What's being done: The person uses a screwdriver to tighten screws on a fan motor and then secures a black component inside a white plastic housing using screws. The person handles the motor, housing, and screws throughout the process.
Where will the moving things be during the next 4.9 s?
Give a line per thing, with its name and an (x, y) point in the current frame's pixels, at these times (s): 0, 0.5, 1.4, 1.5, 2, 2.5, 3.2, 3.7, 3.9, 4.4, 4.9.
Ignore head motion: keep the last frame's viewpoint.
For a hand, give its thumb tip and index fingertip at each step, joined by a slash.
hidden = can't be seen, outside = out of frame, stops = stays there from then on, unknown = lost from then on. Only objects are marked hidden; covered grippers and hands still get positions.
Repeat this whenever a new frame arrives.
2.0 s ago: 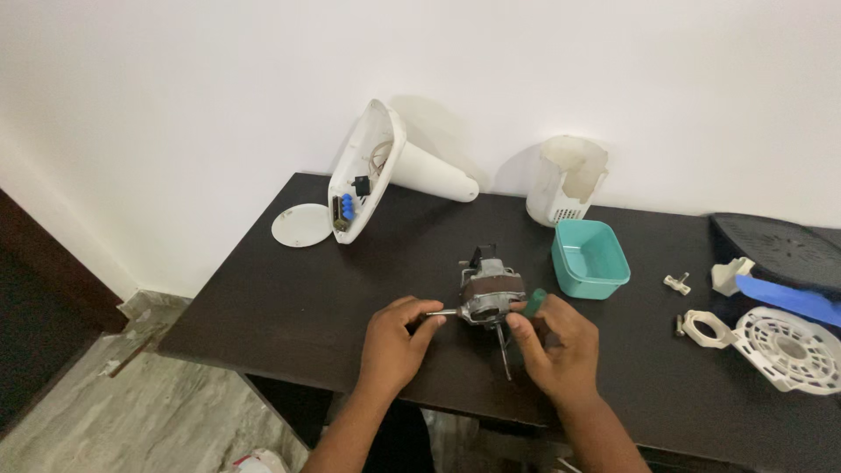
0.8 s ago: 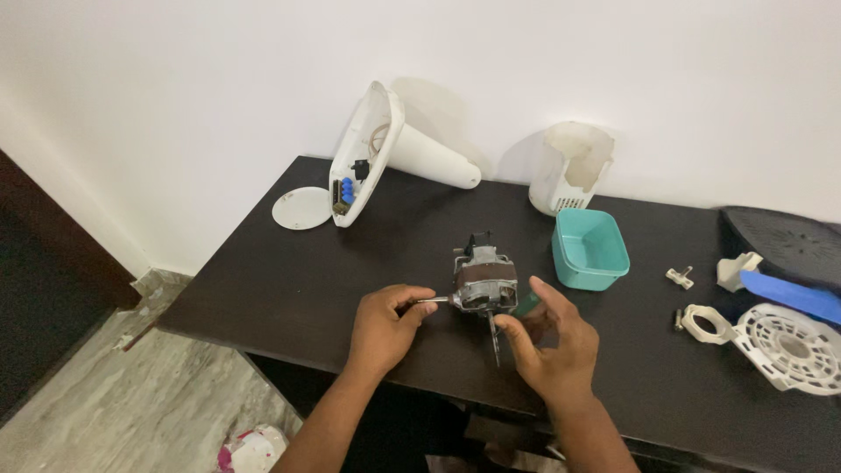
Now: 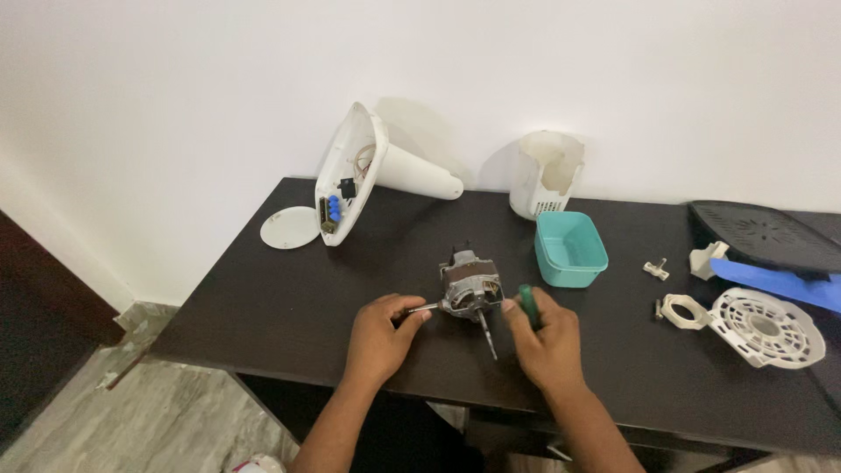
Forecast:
green-handled screwdriver: (528, 305) (514, 332) (523, 316) (526, 317) (522, 319) (535, 315) (532, 316) (508, 339) (507, 341) (505, 337) (509, 342)
left hand: (429, 314)/(423, 303) (428, 313)/(416, 283) (458, 321)/(431, 254) (458, 319)/(430, 254) (463, 320)/(425, 257) (463, 315)/(422, 244) (460, 316)/(435, 249) (446, 313)/(434, 254) (444, 312)/(430, 249) (457, 320)/(433, 250) (459, 312)/(441, 272)
right hand: (508, 301)/(512, 315) (489, 341)/(497, 321) (509, 310)/(511, 333) (512, 308)/(512, 340) (503, 315)/(512, 330) (514, 307)/(525, 333) (514, 310)/(519, 342) (490, 335)/(507, 334) (490, 334)/(509, 335) (492, 330)/(513, 322) (498, 330)/(517, 334)

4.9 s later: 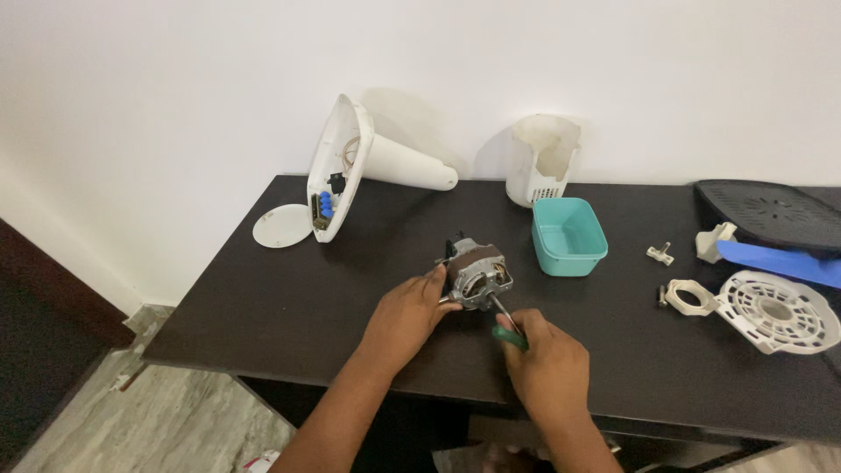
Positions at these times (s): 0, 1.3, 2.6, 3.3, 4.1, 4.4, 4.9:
metal fan motor: (476, 272) (476, 276) (477, 275) (465, 275) (463, 277) (461, 281) (467, 283)
green-handled screwdriver: (510, 338) (521, 354) (526, 336) (530, 328) (538, 322) (544, 321) (538, 322)
left hand: (458, 309)/(438, 268) (461, 311)/(441, 273) (459, 312)/(436, 309) (456, 299)/(419, 259) (451, 297)/(417, 251) (460, 305)/(418, 260) (447, 285)/(424, 271)
right hand: (498, 325)/(517, 329) (504, 325)/(511, 312) (515, 323)/(525, 314) (524, 324)/(524, 319) (529, 317)/(528, 318) (530, 310)/(527, 313) (527, 320)/(532, 315)

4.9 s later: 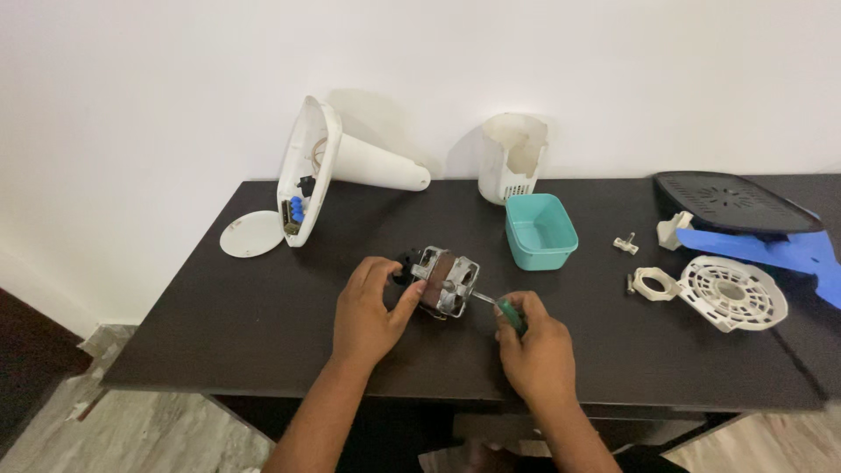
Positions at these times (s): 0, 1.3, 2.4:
green-handled screwdriver: (511, 315) (555, 309) (572, 263)
left hand: (420, 284)/(396, 272) (436, 306)/(398, 256) (405, 276)/(395, 312)
right hand: (501, 315)/(506, 309) (543, 292)/(539, 280) (543, 266)/(561, 249)

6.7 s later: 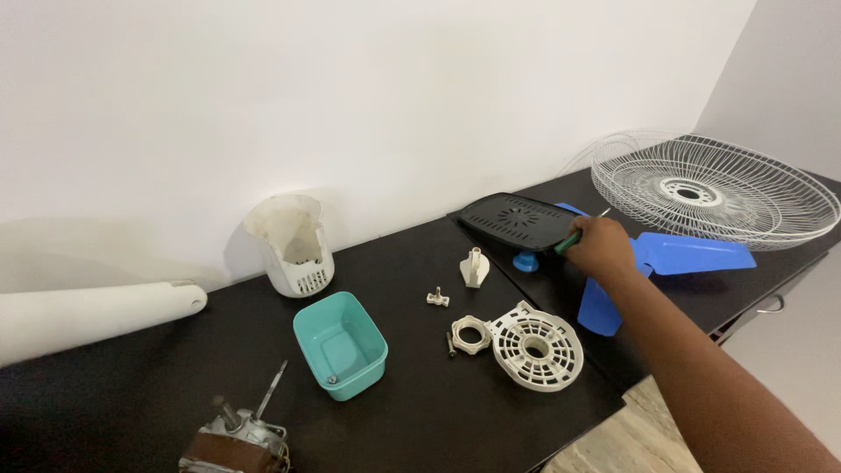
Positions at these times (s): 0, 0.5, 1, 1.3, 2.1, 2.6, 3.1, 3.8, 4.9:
metal fan motor: hidden hidden (232, 455) (238, 450) (239, 452) (233, 458) outside outside outside
green-handled screwdriver: (573, 238) (567, 257) (560, 257) (551, 252) (541, 252) (540, 238) (334, 374) (314, 402) (316, 399)
curved brass-colored metal link: hidden hidden hidden hidden hidden (513, 231) (279, 426) (245, 433) (259, 438)
right hand: (567, 247)/(572, 238) (572, 269)/(565, 259) (565, 271)/(559, 259) (548, 261)/(550, 254) (533, 262)/(542, 252) (522, 246)/(521, 233) (303, 369)/(300, 367) (274, 386)/(274, 380) (273, 393)/(269, 405)

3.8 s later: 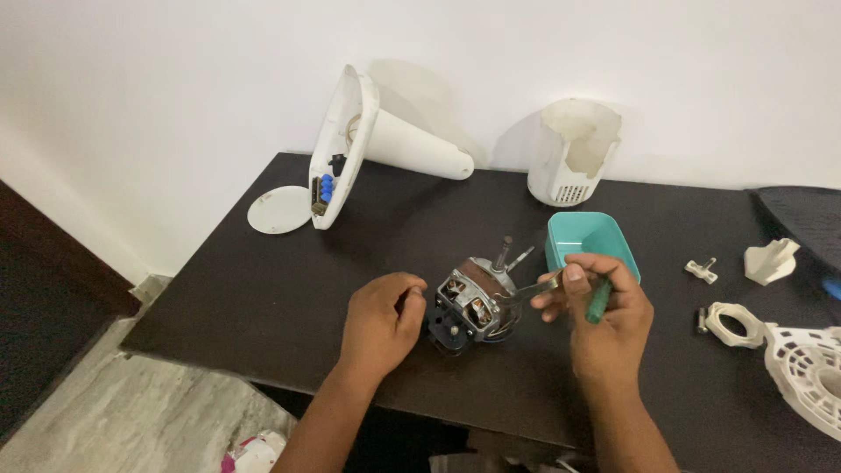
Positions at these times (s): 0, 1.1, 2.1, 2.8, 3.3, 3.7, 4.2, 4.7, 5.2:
green-handled screwdriver: (599, 298) (590, 299) (571, 308) (569, 309) (579, 312) (575, 311) (573, 307) (566, 320) (575, 306)
curved brass-colored metal link: (528, 292) (528, 303) (494, 320) (491, 321) (489, 268) (490, 259) (482, 248) (476, 333) (503, 324)
left hand: (415, 291)/(420, 287) (435, 306)/(424, 327) (473, 340)/(465, 335) (480, 350)/(475, 318) (475, 292)/(483, 283) (475, 280)/(476, 262) (472, 260)/(475, 244) (456, 340)/(463, 328) (475, 355)/(469, 332)
right hand: (571, 267)/(566, 264) (556, 274)/(545, 282) (530, 286)/(516, 287) (530, 290)/(520, 302) (539, 282)/(528, 294) (534, 281)/(524, 295) (534, 279)/(523, 289) (521, 296)/(509, 296) (529, 281)/(527, 283)

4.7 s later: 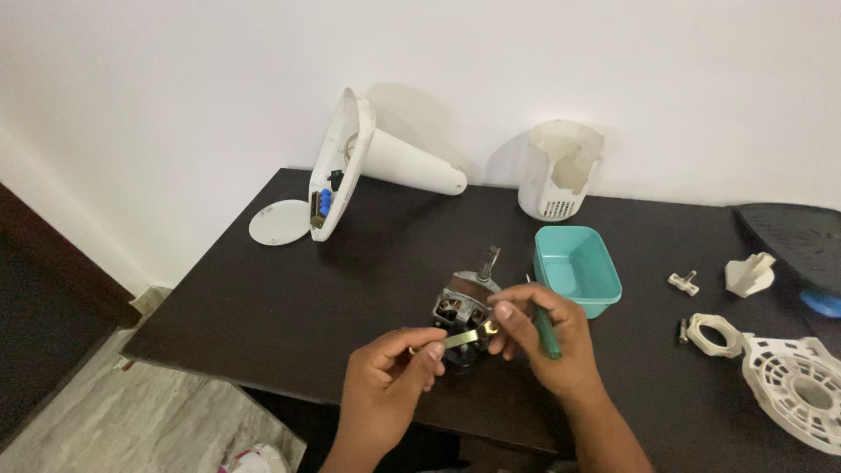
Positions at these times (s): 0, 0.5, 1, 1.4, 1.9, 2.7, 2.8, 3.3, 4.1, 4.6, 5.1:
green-handled screwdriver: (544, 327) (553, 314) (544, 313) (540, 328) (540, 384) (547, 380) (549, 383) (537, 373) (620, 369) (620, 365) (613, 368)
curved brass-colored metal link: (460, 339) (486, 331) (486, 334) (483, 336) (481, 340) (481, 349) (478, 349) (478, 351) (546, 346) (544, 340) (538, 343)
left hand: (441, 346)/(448, 334) (459, 360)/(453, 338) (466, 360)/(463, 340) (461, 356)/(460, 341) (453, 349)/(459, 332) (459, 355)/(461, 338) (456, 353)/(458, 336) (441, 356)/(437, 358) (475, 360)/(424, 294) (466, 346)/(418, 304) (462, 362)/(432, 307)
right hand: (502, 304)/(491, 304) (511, 290)/(509, 292) (504, 293)/(505, 299) (509, 293)/(516, 303) (503, 347)/(505, 339) (507, 351)/(502, 344) (502, 357)/(502, 353) (496, 359)/(507, 334) (600, 329)/(583, 334) (596, 325)/(580, 330) (585, 328)/(570, 336)

